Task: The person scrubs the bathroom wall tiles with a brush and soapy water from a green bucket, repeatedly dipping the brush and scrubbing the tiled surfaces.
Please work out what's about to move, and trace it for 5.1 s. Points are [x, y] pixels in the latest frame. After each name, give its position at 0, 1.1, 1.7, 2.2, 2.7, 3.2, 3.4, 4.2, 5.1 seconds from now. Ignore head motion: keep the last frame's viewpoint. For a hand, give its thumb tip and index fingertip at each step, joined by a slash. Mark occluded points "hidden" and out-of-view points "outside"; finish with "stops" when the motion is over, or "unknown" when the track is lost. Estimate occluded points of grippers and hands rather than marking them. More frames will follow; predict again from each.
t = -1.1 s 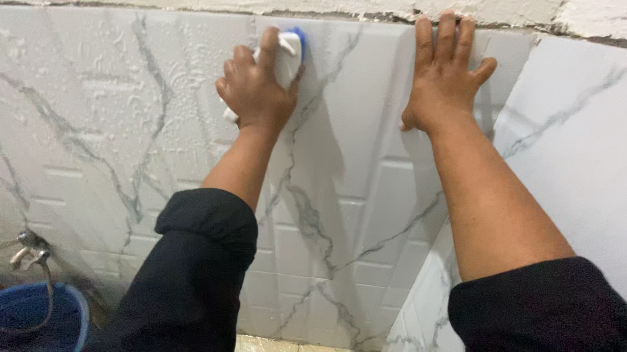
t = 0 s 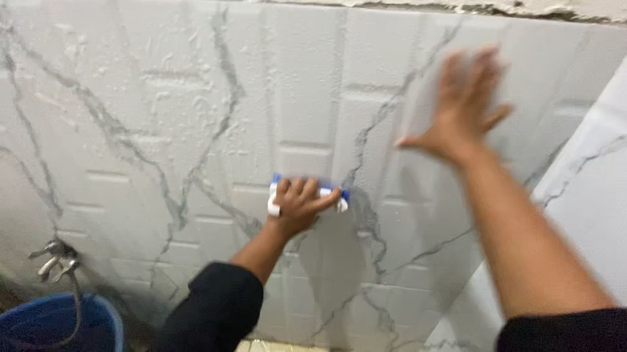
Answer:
white scrub brush with blue bristles: [309, 195] [252, 194] [244, 198] [268, 195] [254, 164] [253, 178] [208, 161] [245, 187] [224, 73]
left hand: [320, 191]/[340, 180] [270, 192]/[286, 187] [255, 192]/[269, 177] [281, 190]/[293, 178] [263, 159]/[267, 140] [273, 174]/[251, 151] [237, 153]/[204, 144] [275, 173]/[253, 153] [253, 80]/[219, 58]
right hand: [397, 146]/[448, 55] [321, 175]/[330, 88] [318, 174]/[330, 88] [320, 173]/[334, 88] [319, 173]/[334, 91] [318, 174]/[333, 95] [317, 178]/[333, 99] stops

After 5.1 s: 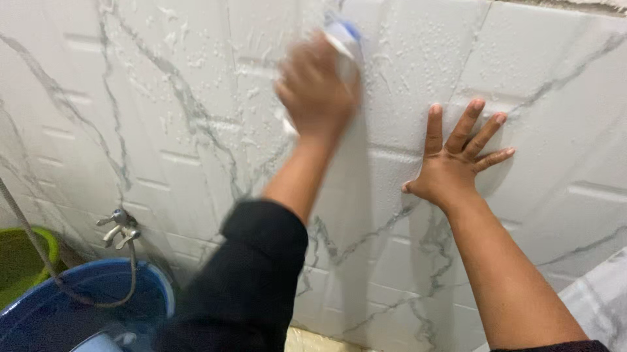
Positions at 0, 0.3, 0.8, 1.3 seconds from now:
white scrub brush with blue bristles: [325, 70] [355, 168] [366, 183] [344, 212]
left hand: [354, 79]/[324, 54] [378, 156]/[385, 139] [399, 180]/[387, 154] [353, 218]/[331, 176]
right hand: [396, 190]/[435, 108] [394, 190]/[435, 108] [406, 191]/[422, 138] [341, 240]/[342, 203]

